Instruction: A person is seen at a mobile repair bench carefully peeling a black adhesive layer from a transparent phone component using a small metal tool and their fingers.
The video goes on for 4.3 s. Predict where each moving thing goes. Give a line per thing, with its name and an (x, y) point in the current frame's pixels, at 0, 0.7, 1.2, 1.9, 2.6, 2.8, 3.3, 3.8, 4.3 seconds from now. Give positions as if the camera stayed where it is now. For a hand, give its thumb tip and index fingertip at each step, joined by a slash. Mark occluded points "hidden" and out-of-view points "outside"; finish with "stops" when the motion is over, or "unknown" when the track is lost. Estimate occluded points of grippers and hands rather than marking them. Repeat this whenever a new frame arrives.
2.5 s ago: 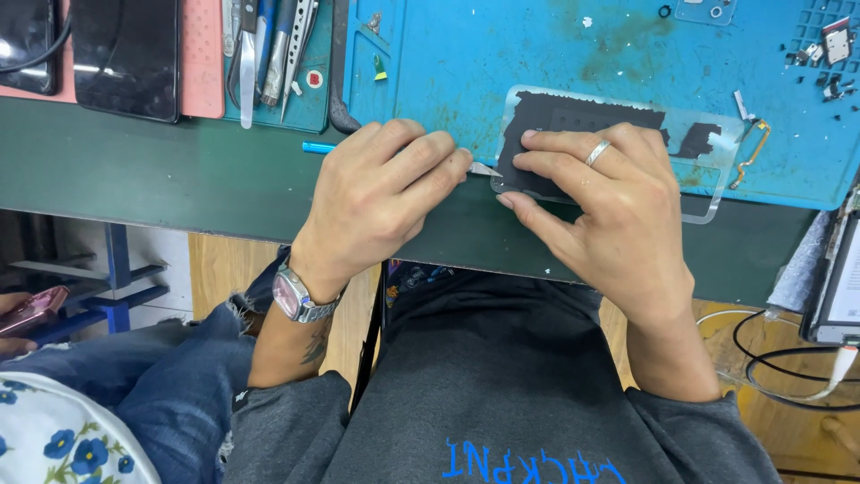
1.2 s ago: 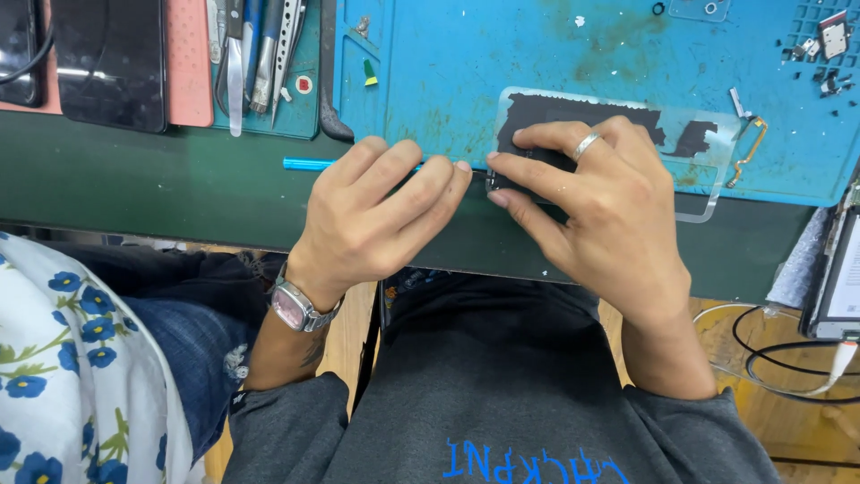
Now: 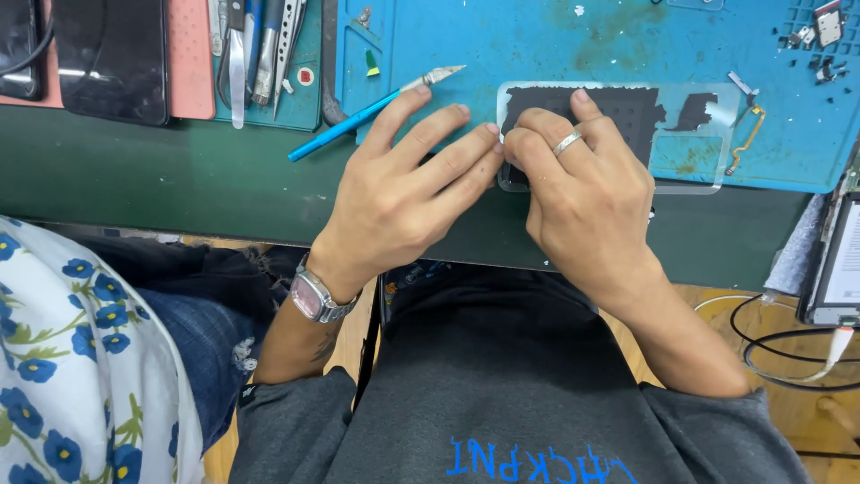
peeled black adhesive scrap: hidden hidden hidden hidden hidden hidden hidden (529, 130) (471, 83)
left hand: (492, 153)/(498, 147) (502, 158)/(494, 161) (520, 162)/(505, 162) (522, 159)/(501, 174) (508, 151)/(526, 161) (535, 154)/(525, 161) (526, 138)/(509, 153) (529, 114)/(514, 126) (460, 74)/(458, 78)
right hand: (539, 130)/(516, 145) (567, 140)/(545, 140) (532, 183)/(527, 132) (528, 177)/(534, 131) (518, 183)/(533, 128) stops

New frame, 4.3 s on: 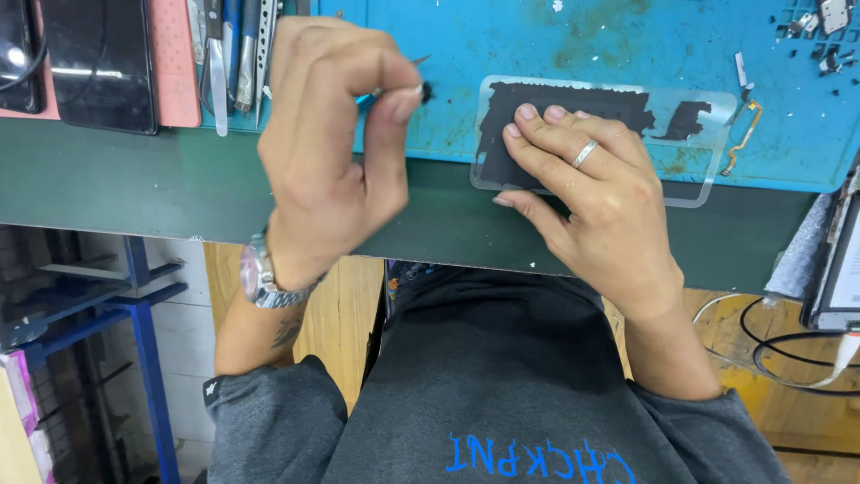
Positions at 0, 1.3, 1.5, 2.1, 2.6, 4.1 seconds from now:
blue-handled craft knife: (360, 100) (395, 194) (394, 194) (397, 201) stops
peeled black adhesive scrap: (425, 93) (478, 51) stops
left hand: (396, 90)/(405, 90) (441, 183)/(455, 184) (439, 182)/(453, 183) (430, 190)/(457, 182) (438, 188)/(452, 179) (439, 185)/(453, 179)
right hand: (495, 189)/(509, 135) (509, 183)/(505, 162) stops

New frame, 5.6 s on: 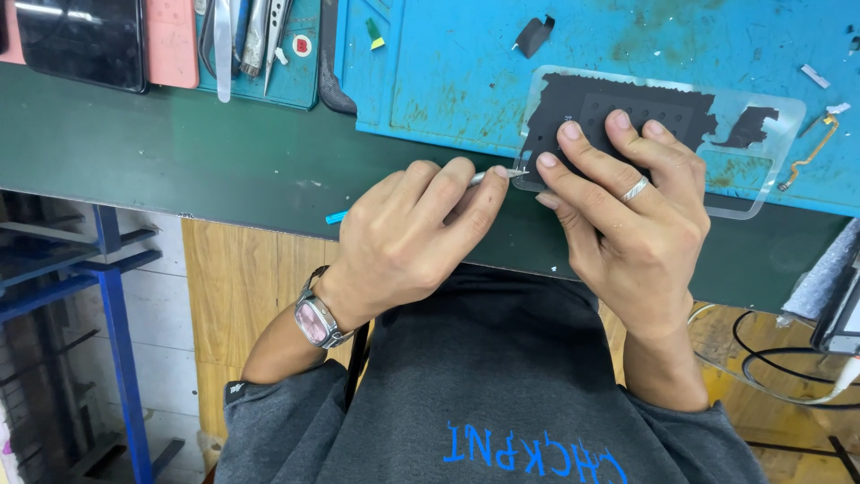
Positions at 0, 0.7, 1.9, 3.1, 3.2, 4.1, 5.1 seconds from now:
blue-handled craft knife: (427, 194) (428, 196) (432, 220) (438, 210) (437, 212) hidden (281, 64)
left hand: (483, 178)/(497, 170) (490, 189)/(504, 177) (515, 198)/(510, 199) (474, 224)/(478, 211) (475, 234)/(473, 219) (250, 31)/outside (394, 340)/(428, 309)
right hand: (542, 183)/(541, 160) (541, 182)/(542, 160) (546, 192)/(543, 171) (508, 241)/(517, 235) (518, 246)/(529, 246) (507, 331)/(505, 342) (548, 253)/(561, 252)

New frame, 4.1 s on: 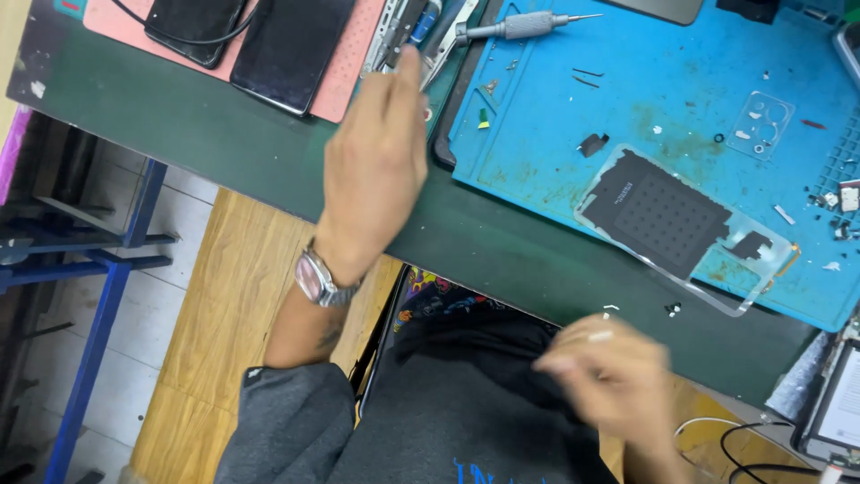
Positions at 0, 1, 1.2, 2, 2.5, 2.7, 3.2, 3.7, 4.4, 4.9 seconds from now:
transparent phone back cover with black adhesive: (683, 227) (683, 227) (683, 227) (683, 227) (683, 227) (683, 227) (683, 227) (683, 227) (683, 227) (675, 243)
silver metal scalpel: hidden hidden hidden hidden hidden hidden (557, 313) (542, 258) (559, 220) (557, 225)
dark workbench drawer with blue baskets: hidden hidden (426, 265) (415, 299) (448, 321) (448, 321) (422, 322) (430, 291) hidden hidden
small yellow-green tool: hidden (504, 327) (467, 319) hidden hidden hidden hidden hidden hidden hidden
left hand: (418, 97)/(410, 51) (483, 321)/(518, 299) (456, 322)/(465, 306) (427, 396)/(421, 384) (531, 381)/(533, 382) (540, 371)/(538, 382) (553, 328)/(568, 307) (547, 265)/(560, 244) (556, 232)/(580, 204) (557, 234)/(584, 200)
right hand: (548, 357)/(541, 372) (564, 327)/(576, 328) (558, 348)/(576, 359) (594, 428)/(577, 425) outside outside (508, 417)/(505, 412) (532, 359)/(532, 356) (633, 320)/(646, 284) (624, 252)/(623, 224)

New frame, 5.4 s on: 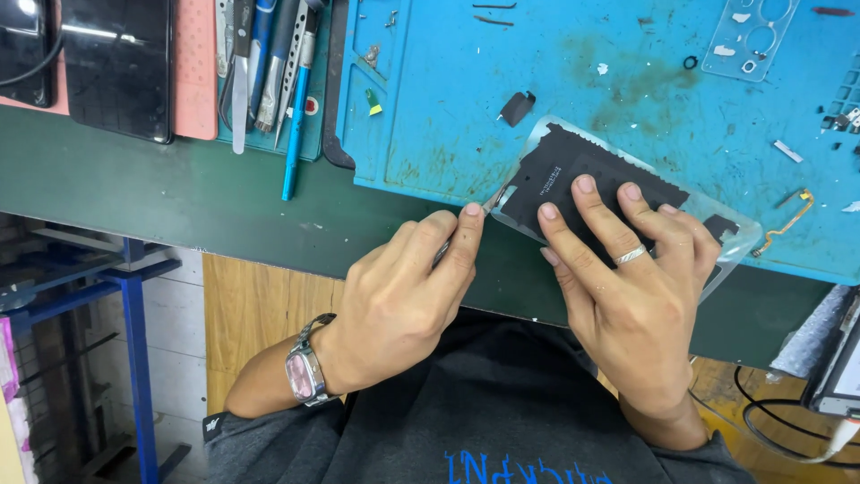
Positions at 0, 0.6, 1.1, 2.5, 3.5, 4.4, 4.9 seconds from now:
silver metal scalpel: (454, 237) (459, 237) (442, 239) (440, 241) stops
left hand: (462, 239)/(475, 208) (469, 238)/(480, 205) (442, 230)/(467, 230) (449, 248)/(468, 239) (448, 248)/(461, 236) (448, 254)/(465, 242) (446, 247)/(466, 235)
right hand: (547, 241)/(545, 211) (546, 241)/(543, 213) (568, 248)/(545, 226) (520, 248)/(524, 199) stops

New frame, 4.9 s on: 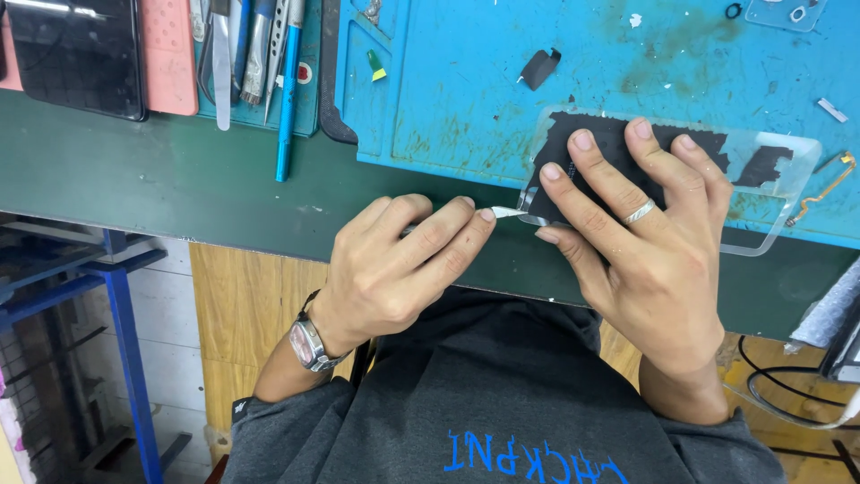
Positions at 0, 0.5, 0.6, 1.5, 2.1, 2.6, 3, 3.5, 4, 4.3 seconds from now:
transparent phone back cover with black adhesive: (664, 179) (669, 170) (674, 163) (681, 158) (680, 158) (679, 157) (681, 159) (698, 176) (660, 177) (557, 183)
silver metal scalpel: (453, 221) (456, 218) (459, 207) (461, 189) (459, 188) (460, 183) (460, 186) (465, 184) (474, 182) (481, 192)
left hand: (467, 228)/(486, 215) (476, 222)/(487, 212) (478, 212)/(492, 202) (480, 195)/(496, 188) (471, 199)/(494, 191) (472, 192)/(495, 181) (475, 197)/(495, 186) (473, 195)/(492, 179) (464, 189)/(494, 169) (482, 195)/(503, 173)
right hand: (542, 224)/(546, 173) (542, 213)/(552, 160) (549, 205)/(550, 165) (557, 195)/(553, 170) (556, 197)/(553, 168) (556, 199)/(552, 170) (557, 197)/(555, 168) (578, 240)/(617, 180) (540, 270)/(606, 172) (494, 267)/(504, 199)

